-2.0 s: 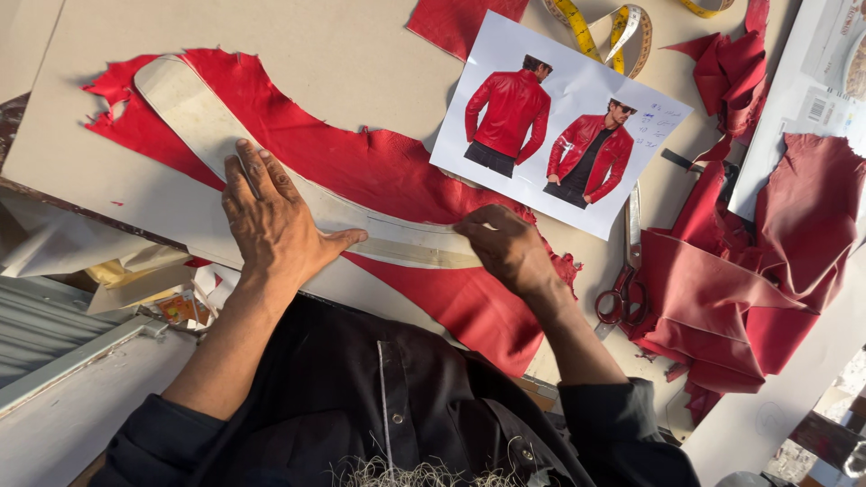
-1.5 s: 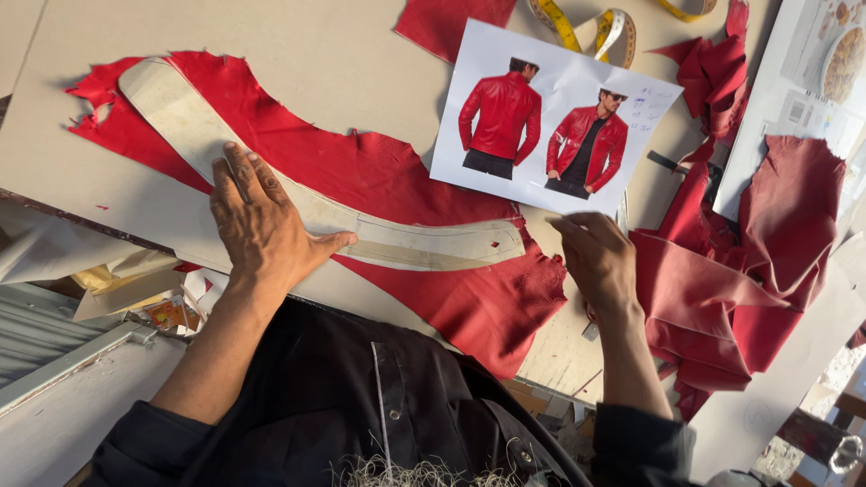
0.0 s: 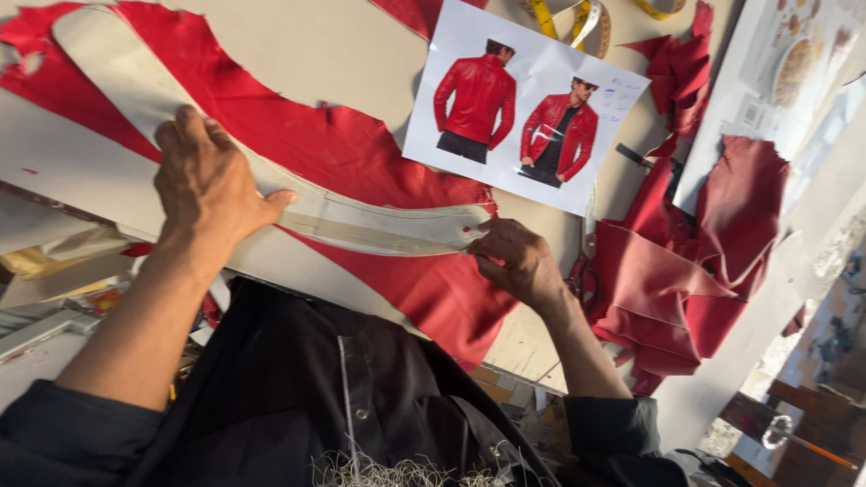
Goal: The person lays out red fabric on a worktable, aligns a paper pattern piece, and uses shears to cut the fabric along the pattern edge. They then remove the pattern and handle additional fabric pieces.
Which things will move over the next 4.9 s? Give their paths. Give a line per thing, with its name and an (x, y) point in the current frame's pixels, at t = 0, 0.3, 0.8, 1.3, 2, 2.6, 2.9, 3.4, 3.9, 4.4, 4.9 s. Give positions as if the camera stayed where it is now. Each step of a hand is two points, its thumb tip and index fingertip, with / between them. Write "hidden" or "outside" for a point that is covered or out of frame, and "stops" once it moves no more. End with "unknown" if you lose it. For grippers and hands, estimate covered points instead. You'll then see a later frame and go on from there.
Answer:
curved cardboard pattern piece: (264, 187) (265, 185) (245, 182) (254, 186) (258, 191) (258, 194) (256, 190) (278, 191) (270, 188) (297, 207) (293, 206)
tailor's chalk: (470, 249) (554, 227) (510, 237) (506, 237) (532, 251) (507, 233) (515, 252) (502, 262) (449, 248) (451, 265) (461, 272)
left hand: (290, 201)/(198, 124) (287, 200)/(196, 119) (440, 255)/(464, 237) (448, 264)/(468, 244) (448, 269)/(481, 244) (454, 274)/(484, 244) (452, 272)/(482, 241) (389, 245)/(405, 231) (115, 104)/(106, 48) (153, 133)/(137, 76) (155, 129)/(137, 66)
right hand: (482, 259)/(474, 249) (565, 235)/(564, 225) (511, 245)/(520, 235) (505, 243)/(513, 241) (534, 249)/(534, 232) (509, 239)/(517, 230) (512, 259)/(520, 250) (498, 266)/(509, 259) (446, 245)/(451, 242) (457, 257)/(462, 256) (465, 268)/(473, 268)

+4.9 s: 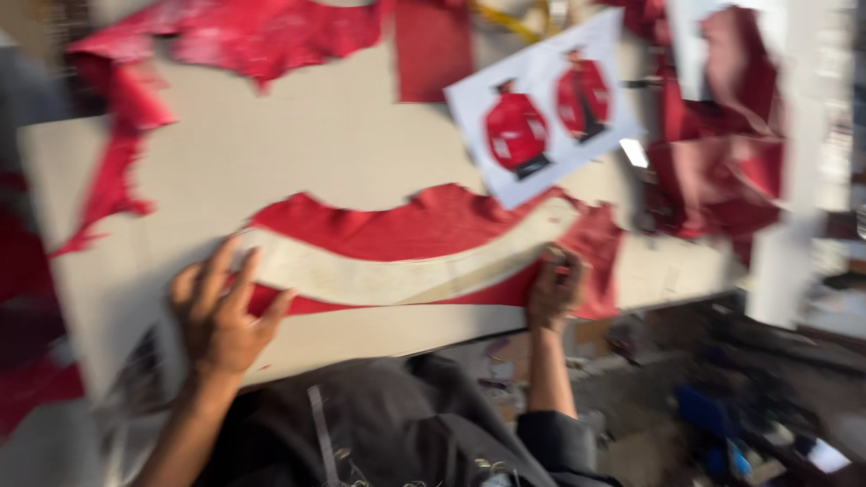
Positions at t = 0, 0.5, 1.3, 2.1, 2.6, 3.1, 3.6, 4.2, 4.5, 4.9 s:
curved cardboard pattern piece: (406, 281) (419, 280) (400, 282) (394, 275) (377, 283) (387, 284) (411, 283) (416, 282) (414, 283) (395, 289)
tailor's chalk: (551, 253) (551, 255) (257, 275) (381, 301) (226, 257) (294, 206) (441, 302) (574, 246) (568, 224) (563, 226)
left hand: (290, 289)/(256, 252) (270, 289)/(246, 266) (256, 207)/(256, 214) (274, 222)/(276, 224) (352, 297)/(306, 254) (348, 304)/(311, 245) (325, 301)/(336, 250) (441, 298)/(455, 253) (431, 296)/(440, 250) (410, 299)/(419, 254)
right hand: (553, 249)/(557, 245) (553, 253)/(556, 253) (267, 280)/(265, 267) (382, 300)/(373, 291) (239, 251)/(209, 244) (322, 214)/(297, 207) (444, 307)/(439, 291) (573, 248)/(579, 239) (567, 230)/(568, 219) (562, 230)/(563, 218)

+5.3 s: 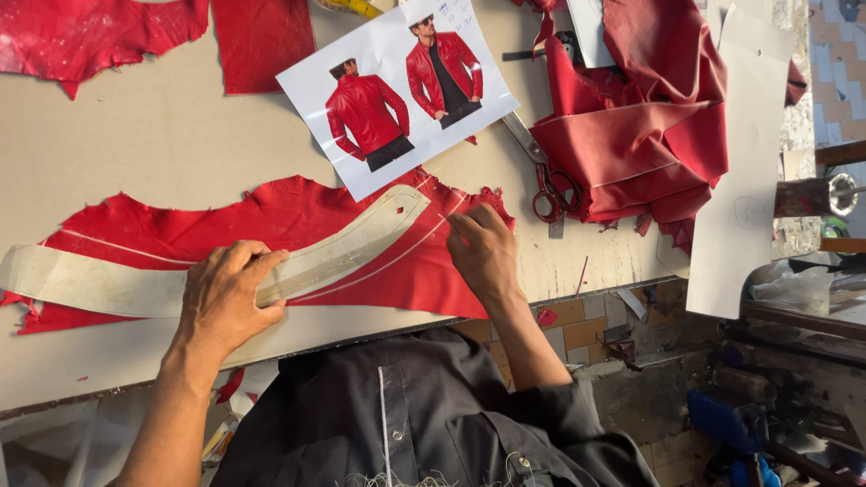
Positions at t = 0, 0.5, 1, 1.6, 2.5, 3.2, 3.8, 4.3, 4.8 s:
curved cardboard pattern piece: (223, 289) (328, 296) (264, 313) (281, 302) (303, 301) (81, 310) (236, 272) (234, 279) (241, 280)
tailor's chalk: (447, 219) (370, 235) (82, 266) (326, 221) (484, 225) hidden hidden hidden hidden
left hand: (281, 302)/(286, 254) (349, 302)/(337, 265) (69, 312)/(50, 298) (245, 331)/(240, 290) (298, 335)/(308, 266) outside (190, 279)/(176, 274) (193, 284)/(156, 271) (199, 285)/(162, 274)
right hand: (452, 229)/(448, 214) (369, 237)/(374, 223) (114, 257)/(75, 265) (324, 225)/(323, 204) (477, 212)/(488, 208) (395, 252)/(353, 273) (440, 204)/(453, 193) (454, 192)/(458, 185) (455, 194)/(459, 189)

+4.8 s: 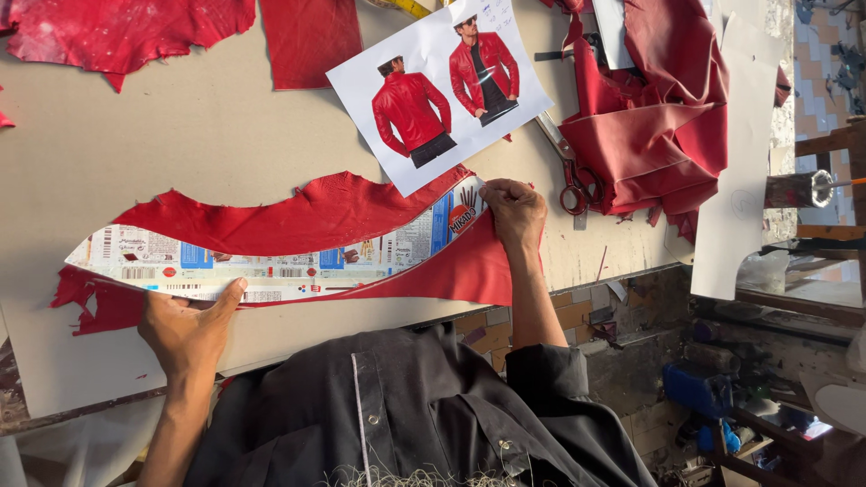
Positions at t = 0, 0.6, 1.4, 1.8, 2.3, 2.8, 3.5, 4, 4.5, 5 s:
curved cardboard pattern piece: (291, 275) (309, 272) (303, 271) (299, 273) (300, 273) (287, 278) (288, 277) (288, 281) (309, 280) (382, 37)
tailor's chalk: hidden hidden hidden (489, 192) (371, 234) (428, 202) (482, 185) (522, 173) (541, 158) (539, 158)
left hand: (240, 280)/(202, 269) (240, 282)/(198, 273) (273, 279)/(278, 259) (436, 292)/(422, 241) (454, 306)/(413, 249) (456, 299)/(428, 242) (431, 225)/(443, 214) (404, 231)/(452, 203) (395, 264)/(401, 222) (377, 34)/(380, 14)
right hand: (483, 188)/(486, 184) (484, 190)/(487, 183) (480, 189)/(484, 185) (484, 189)/(497, 167) (383, 234)/(369, 224) (447, 201)/(429, 201) (419, 279)/(395, 275) (527, 180)/(524, 174) (542, 164)/(547, 156) (537, 195)/(537, 183)

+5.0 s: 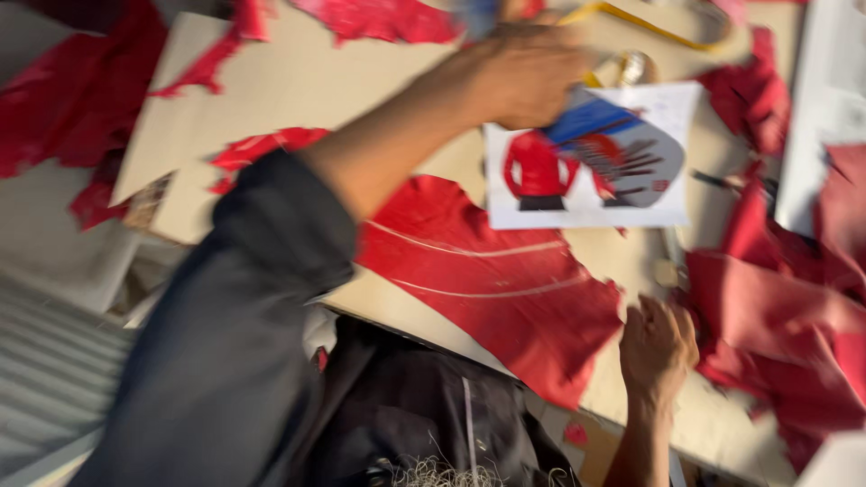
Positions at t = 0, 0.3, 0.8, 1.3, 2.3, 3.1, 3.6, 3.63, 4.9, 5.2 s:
curved cardboard pattern piece: (562, 95) (557, 57) stops
long red leather piece: (440, 257) (440, 257) (385, 227) (340, 205) (373, 232) (384, 253) (384, 247) (382, 246) (352, 216) (348, 210)
red-handled shears: (675, 277) (675, 277) (675, 277) (675, 277) (643, 390) (548, 326) (521, 326) (519, 325) (443, 317) (437, 321)
left hand: (558, 89)/(570, 76) (312, 47)/(317, 15) (259, 115)/(246, 97) (400, 284)/(397, 229) (515, 348)/(508, 333) (515, 353)/(508, 339) (513, 359)/(509, 342) (513, 359)/(509, 342) (496, 400)/(493, 383) (493, 403)/(491, 386)
right hand: (639, 309)/(645, 298) (586, 351)/(616, 344) (538, 370)/(553, 384) (641, 382)/(645, 376) (656, 380)/(657, 398) (584, 338)/(619, 330) (548, 338)/(580, 333) (547, 337)/(579, 333) (469, 320)/(507, 329) (457, 321)/(498, 331)

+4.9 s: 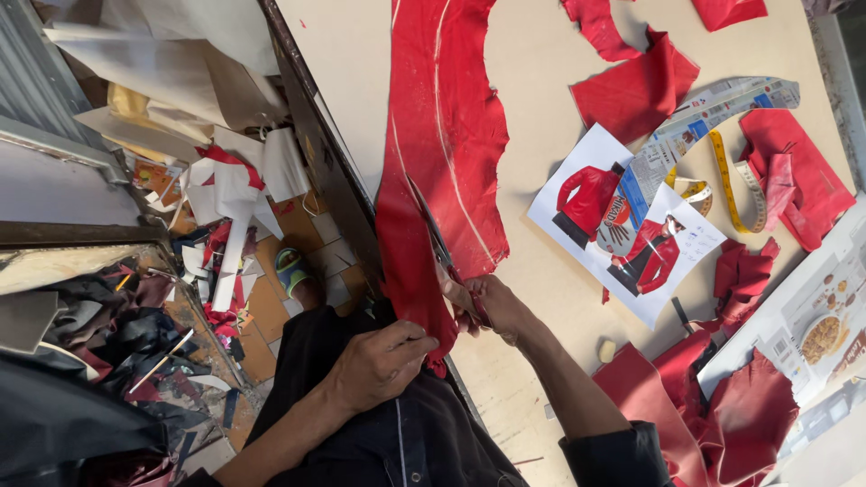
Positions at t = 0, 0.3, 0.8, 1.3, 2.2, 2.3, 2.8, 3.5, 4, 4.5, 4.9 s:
long red leather piece: (440, 115) (441, 108) (442, 92) (441, 86) (456, 89) (456, 89) (417, 86) (415, 100) (414, 105) (419, 131) (431, 153)
red-handled shears: (444, 257) (438, 256) (418, 227) (407, 194) (479, 315) (492, 351) (457, 406) (414, 367) (424, 354) (481, 367) (513, 317)
red leather offcut: (413, 277) (408, 273) (401, 275) (395, 288) (332, 144) (527, 121) (633, 339) stops
left hand: (419, 362)/(432, 345) (415, 362)/(428, 347) (399, 369)/(415, 352) (392, 370)/(407, 357) (437, 189)/(454, 168) (586, 246)/(622, 239) (455, 292)/(463, 286) (452, 297)/(461, 291) (459, 290)/(453, 287) (449, 299)/(450, 293) (456, 296)/(458, 290)
right hand: (444, 282)/(463, 316) (435, 276)/(455, 311) (415, 241)/(425, 283) (398, 204)/(412, 249) (458, 349)/(483, 367) (472, 381)/(487, 394) (419, 434)/(424, 463) (378, 403)/(355, 427) (382, 369)/(368, 404) (491, 409)/(458, 436) (525, 349)/(524, 368)

